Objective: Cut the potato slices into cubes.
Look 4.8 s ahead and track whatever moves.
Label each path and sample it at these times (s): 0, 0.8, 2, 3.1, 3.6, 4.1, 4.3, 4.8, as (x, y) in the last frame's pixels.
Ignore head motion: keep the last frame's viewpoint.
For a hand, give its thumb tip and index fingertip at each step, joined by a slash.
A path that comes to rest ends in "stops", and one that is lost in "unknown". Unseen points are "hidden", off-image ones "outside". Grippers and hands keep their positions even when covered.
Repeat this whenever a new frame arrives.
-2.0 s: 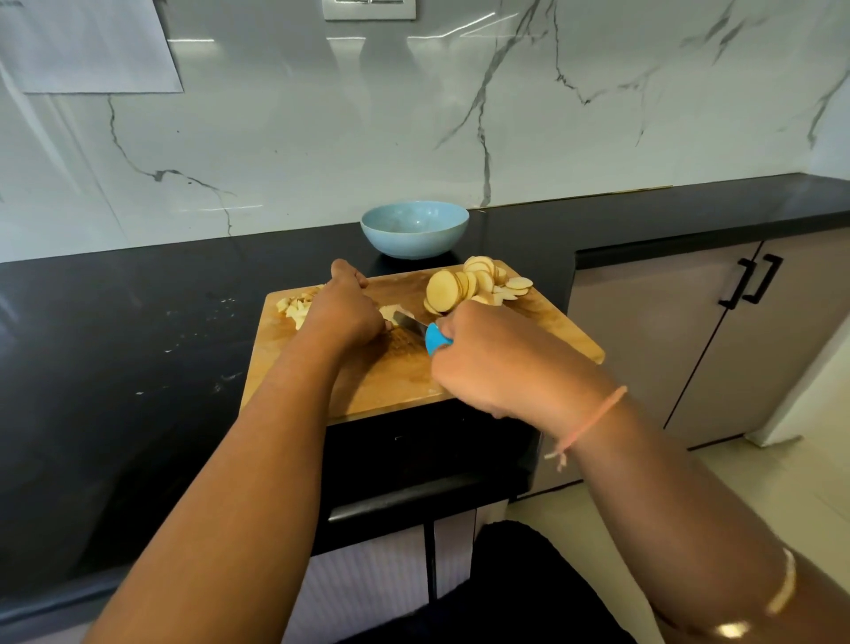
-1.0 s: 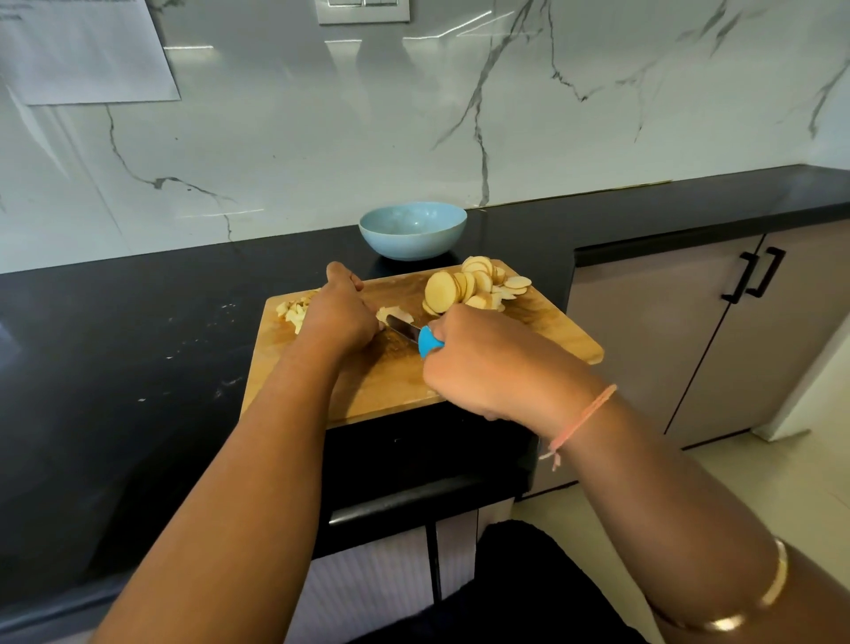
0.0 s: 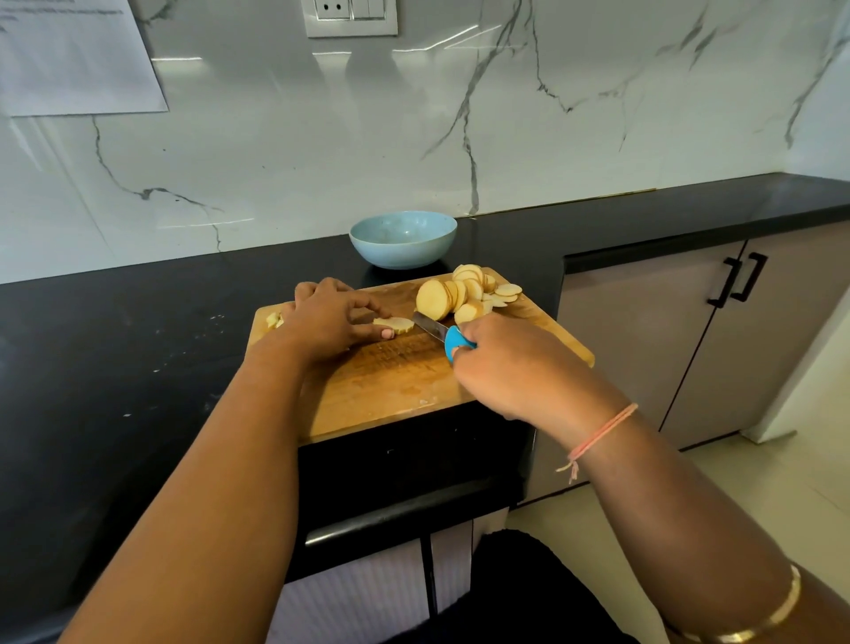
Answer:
blue-handled knife: (454, 340) (439, 337) (440, 349) (411, 318) (423, 363) (400, 341) (400, 343) (444, 331)
left hand: (397, 331)/(392, 315) (387, 326)/(370, 328) (391, 314)/(382, 325) (379, 323)/(365, 300) (376, 322)/(358, 299) (365, 316)/(352, 306) (367, 315)/(354, 306) (360, 301)/(359, 295)
right hand: (451, 348)/(448, 333) (439, 345)/(434, 334) (449, 364)/(432, 350) (411, 325)/(409, 318) (416, 376)/(415, 349) (398, 351)/(398, 350) (396, 355)/(396, 351) (446, 337)/(438, 326)

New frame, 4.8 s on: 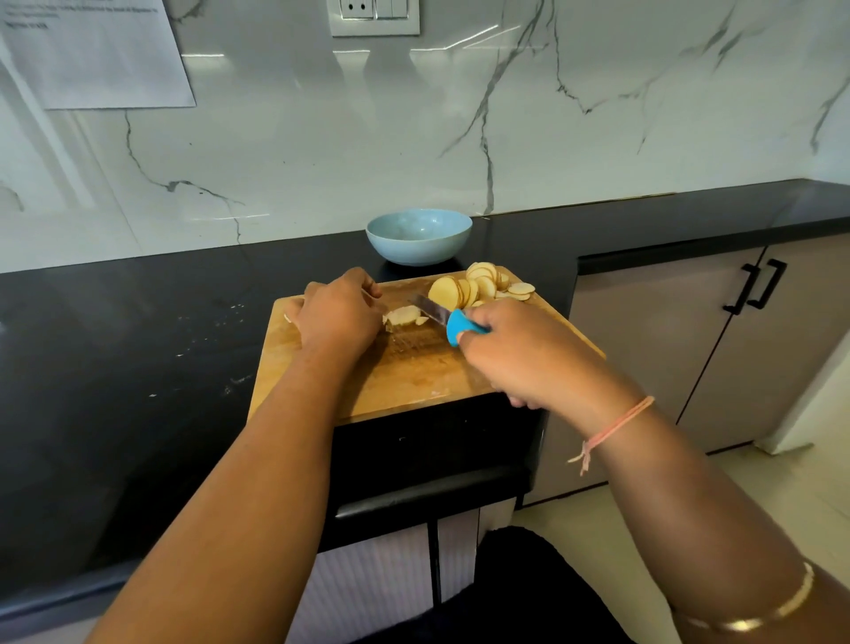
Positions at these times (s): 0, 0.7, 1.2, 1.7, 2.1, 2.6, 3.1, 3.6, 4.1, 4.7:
blue-handled knife: (457, 325) (471, 281) (472, 277) stops
small stack of potato slices: (402, 316) (386, 318) (375, 319) hidden hidden hidden hidden hidden hidden hidden
left hand: (375, 295)/(374, 289) (422, 303)/(412, 288) (365, 293)/(359, 288) (401, 288)/(400, 294) (361, 302)/(346, 289) (377, 291)/(385, 247) (381, 300)/(388, 257) (370, 317)/(374, 245) (441, 276)/(421, 262) (466, 312)/(437, 268)
right hand: (459, 331)/(451, 320) (469, 288)/(473, 303) stops

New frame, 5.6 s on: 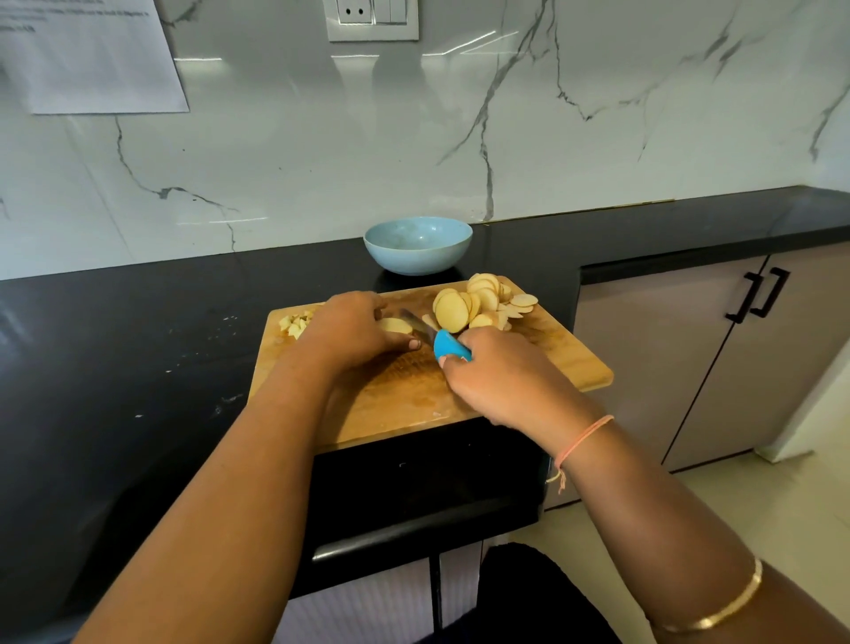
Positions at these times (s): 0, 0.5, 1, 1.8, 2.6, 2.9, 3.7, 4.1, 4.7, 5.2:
blue-handled knife: (444, 343) (447, 331) (431, 318) (423, 321) (439, 309) (420, 325) (416, 324) (439, 360) (408, 327) (417, 345)
left hand: (420, 336)/(389, 309) (416, 326)/(390, 289) (408, 328)/(381, 283) (403, 330)/(374, 288) (394, 326)/(372, 287) (390, 332)/(366, 284) (390, 332)/(360, 276) (385, 328)/(358, 271) (375, 327)/(353, 274) (372, 326)/(354, 272)
right hand: (440, 347)/(448, 354) (441, 337)/(441, 317) (451, 332)/(455, 354) (431, 329)/(430, 334) (440, 319)/(432, 305) (418, 332)/(417, 317) (417, 333)/(412, 318) (441, 377)/(428, 357) (403, 334)/(404, 322) (421, 361)/(414, 342)

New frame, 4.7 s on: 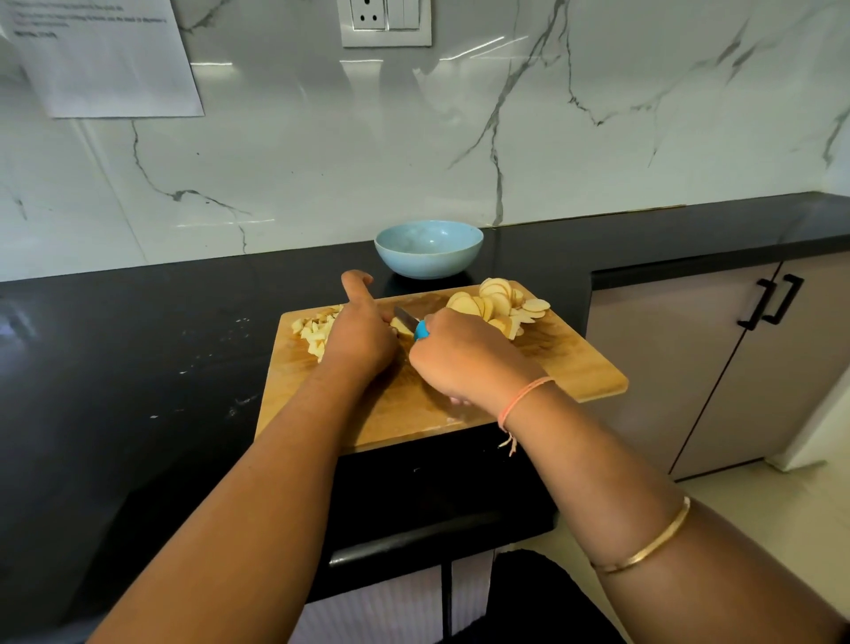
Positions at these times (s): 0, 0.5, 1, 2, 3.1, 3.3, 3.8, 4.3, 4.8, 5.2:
blue-handled knife: (421, 331) (431, 349) (488, 354) (481, 343) (470, 344) (473, 338) (452, 331) (453, 334) (447, 321) (444, 338)
stack of large potato slices: (400, 327) (406, 326) (414, 323) stops
left hand: (386, 331)/(366, 277) (384, 329)/(366, 275) (440, 318)/(393, 270) (433, 322)/(433, 303) (432, 327)/(399, 296) (429, 332)/(400, 293) (422, 331)/(393, 287) (412, 328)/(392, 293) stops
right hand: (417, 338)/(417, 326) (436, 365)/(427, 346) (487, 365)/(477, 348) (484, 346)/(501, 372) (470, 352)/(467, 342) (470, 344)/(469, 337) (448, 339)/(443, 321) (464, 348)/(453, 337) (455, 330)/(442, 317) (450, 350)/(439, 326)

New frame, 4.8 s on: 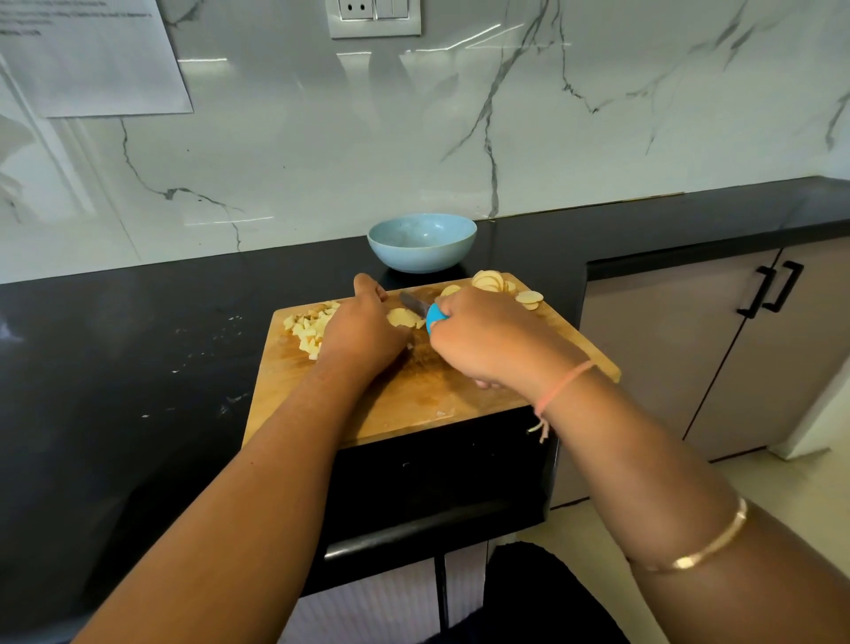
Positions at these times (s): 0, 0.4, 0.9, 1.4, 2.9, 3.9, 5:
blue-handled knife: (436, 316) (433, 333) (436, 320) (430, 345) (444, 341) (410, 343) (468, 303)
left hand: (405, 324)/(381, 293) (403, 326)/(384, 295) (400, 327)/(373, 283) (394, 326)/(372, 279) (373, 325)/(360, 281) (374, 322)/(363, 282) (442, 314)/(445, 297)
right hand: (443, 325)/(432, 312) (439, 345)/(429, 321) (439, 327)/(430, 314) (433, 358)/(423, 337) (443, 350)/(430, 323) (402, 357)/(404, 350) (463, 318)/(469, 314)

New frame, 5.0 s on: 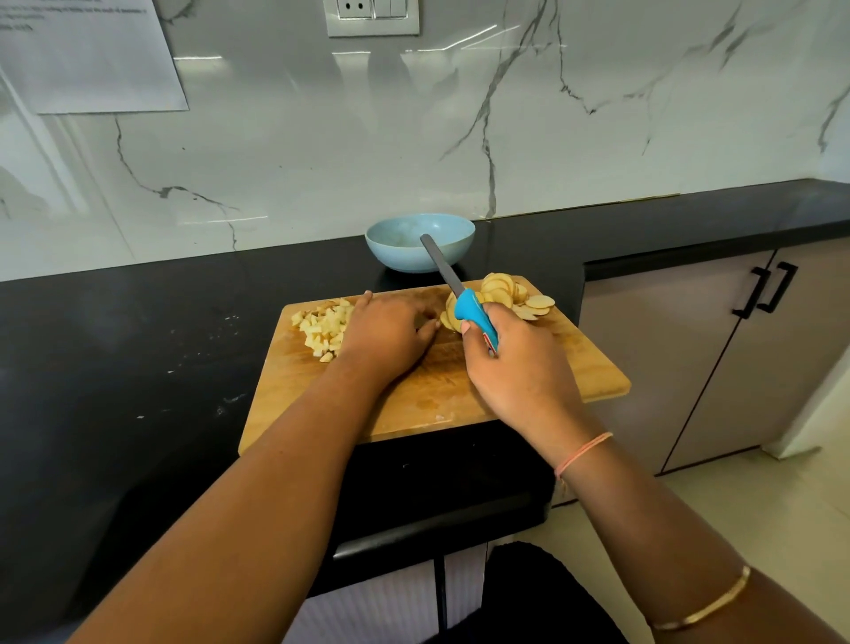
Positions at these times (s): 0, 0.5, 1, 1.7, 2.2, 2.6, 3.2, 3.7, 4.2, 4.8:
blue-handled knife: (467, 303) (470, 305) (468, 301) (473, 301) (472, 300) (500, 286) (501, 286) (473, 304) (454, 327) (469, 357)
stack of round potato slices: (454, 313) (454, 313) (454, 313) (454, 313) (454, 313) (454, 313) (467, 308) (414, 324) stops
left hand: (441, 313)/(443, 296) (391, 307)/(387, 303) (411, 311)/(389, 299) (361, 317)/(365, 311) (370, 311)/(364, 303) (385, 284)/(369, 286) (479, 328)/(452, 283) (434, 332)/(401, 294) (424, 335)/(401, 305) (423, 332)/(398, 305)
right hand: (463, 317)/(469, 314) (466, 314)/(470, 319) (466, 311)/(470, 322) (470, 307)/(473, 316) (469, 306)/(473, 317) (504, 291)/(488, 308) (505, 290)/(487, 308) (474, 309)/(467, 320) (457, 328)/(443, 299) (471, 371)/(454, 342)

